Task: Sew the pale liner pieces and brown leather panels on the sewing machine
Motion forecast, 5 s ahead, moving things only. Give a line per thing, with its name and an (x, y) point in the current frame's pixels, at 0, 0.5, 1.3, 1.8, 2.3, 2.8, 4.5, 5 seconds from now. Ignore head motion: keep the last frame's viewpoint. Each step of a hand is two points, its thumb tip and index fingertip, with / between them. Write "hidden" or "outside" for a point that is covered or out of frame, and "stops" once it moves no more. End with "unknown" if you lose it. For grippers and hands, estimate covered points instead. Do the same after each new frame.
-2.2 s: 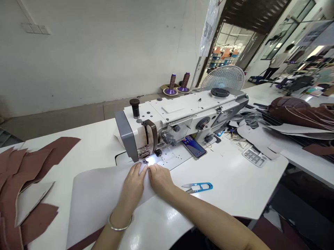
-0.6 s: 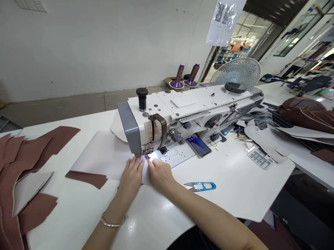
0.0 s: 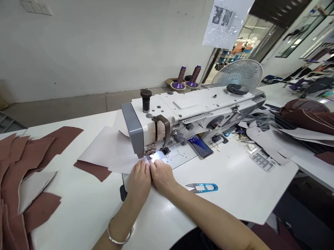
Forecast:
pale liner panel with brown leather backing: (110, 151) (112, 146) (111, 143) (104, 147) (95, 170) (94, 170) (92, 169) (62, 166)
left hand: (146, 171)/(149, 164) (145, 169)/(148, 164) (141, 166)/(146, 159) (142, 165)/(143, 159) (140, 166)/(144, 164) (142, 164)/(147, 162) (136, 163)/(142, 159) unknown
right hand: (153, 169)/(152, 169) (153, 169)/(151, 170) (153, 168)/(150, 168) (154, 168)/(152, 170) (152, 166)/(151, 167) (151, 161)/(150, 163) (152, 167)/(150, 166) (152, 166)/(151, 167)

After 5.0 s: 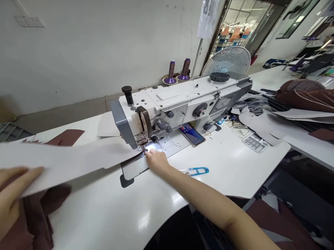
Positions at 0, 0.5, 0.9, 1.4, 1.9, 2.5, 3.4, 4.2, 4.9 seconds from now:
pale liner panel with brown leather backing: (68, 160) (141, 215) (141, 211) (143, 209) (144, 206) (144, 204) (145, 201) (145, 195) (145, 190)
pale liner panel with brown edge: (107, 126) (107, 126) (107, 126) (107, 126) (107, 126) (101, 138) (99, 133) (99, 129) (99, 125)

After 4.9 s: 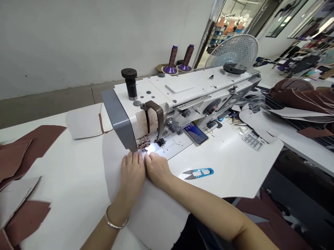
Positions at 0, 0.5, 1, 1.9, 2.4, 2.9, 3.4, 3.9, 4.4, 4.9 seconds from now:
pale liner panel with brown leather backing: (146, 198) (144, 191) (119, 170) (117, 161) (117, 160) (115, 156) (112, 151) (112, 146) (110, 143) (109, 139)
pale liner panel with brown edge: (85, 122) (86, 118) (86, 115) (88, 112) (89, 112) (91, 111) (92, 110) (94, 107) hidden hidden
left hand: (139, 162)/(140, 153) (140, 162)/(141, 154) (139, 161)/(140, 153) (142, 163)/(147, 155) (143, 163)/(148, 155) (141, 161)/(146, 154) (142, 162)/(144, 156) (141, 162)/(144, 155) (142, 163)/(144, 156) (139, 161)/(142, 154)

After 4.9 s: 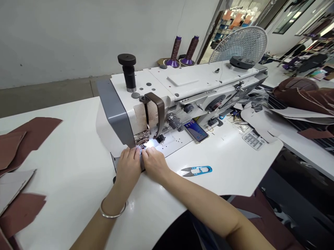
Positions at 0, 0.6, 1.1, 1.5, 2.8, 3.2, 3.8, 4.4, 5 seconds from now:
pale liner panel with brown leather backing: (106, 133) (104, 124) (101, 124) (100, 124) hidden hidden hidden (108, 118) (108, 118)
long notched pale liner panel with brown backing: hidden hidden hidden hidden hidden hidden (106, 172) (76, 188) (91, 179)
left hand: (137, 157)/(140, 149) (133, 155)/(138, 149) (136, 155)/(138, 149) (122, 153)/(120, 146) unknown

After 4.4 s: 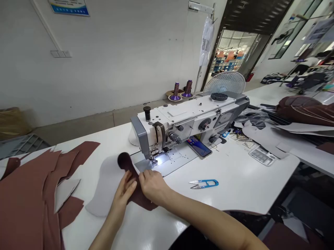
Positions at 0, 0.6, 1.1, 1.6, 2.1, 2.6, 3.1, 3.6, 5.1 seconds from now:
long notched pale liner panel with brown backing: (112, 184) (120, 181) (108, 180) (106, 200) (105, 200) (104, 200) (105, 196) (105, 196) (108, 190)
left hand: (135, 181)/(130, 171) (112, 182)/(111, 176) (145, 178)/(152, 174) (149, 175)/(157, 165) (149, 175)/(157, 167) (151, 171)/(157, 165) (148, 171)/(155, 165) (149, 170)/(155, 163) (152, 172)/(155, 164)
right hand: (142, 181)/(141, 181) (142, 182)/(141, 183) (158, 180)/(157, 177) (162, 171)/(161, 174) (161, 174)/(158, 174) (160, 173)/(156, 171) (159, 172)/(156, 171) (159, 171)/(157, 171) (158, 168)/(156, 170)

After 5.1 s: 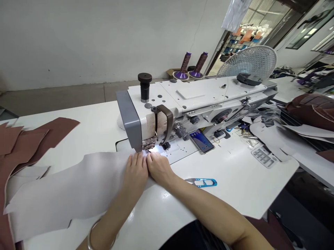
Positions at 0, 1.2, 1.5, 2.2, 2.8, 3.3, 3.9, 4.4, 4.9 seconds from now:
long notched pale liner panel with brown backing: (83, 186) (86, 146) (91, 136) (83, 134) (83, 135) (84, 135) (83, 157) stops
left hand: (143, 165)/(147, 156) (142, 165)/(146, 157) (141, 163)/(145, 157) (139, 161)/(145, 154) (138, 160)/(143, 152) (140, 159)/(143, 153) (135, 163)/(142, 160) (141, 158)/(145, 156) (140, 159)/(146, 157)

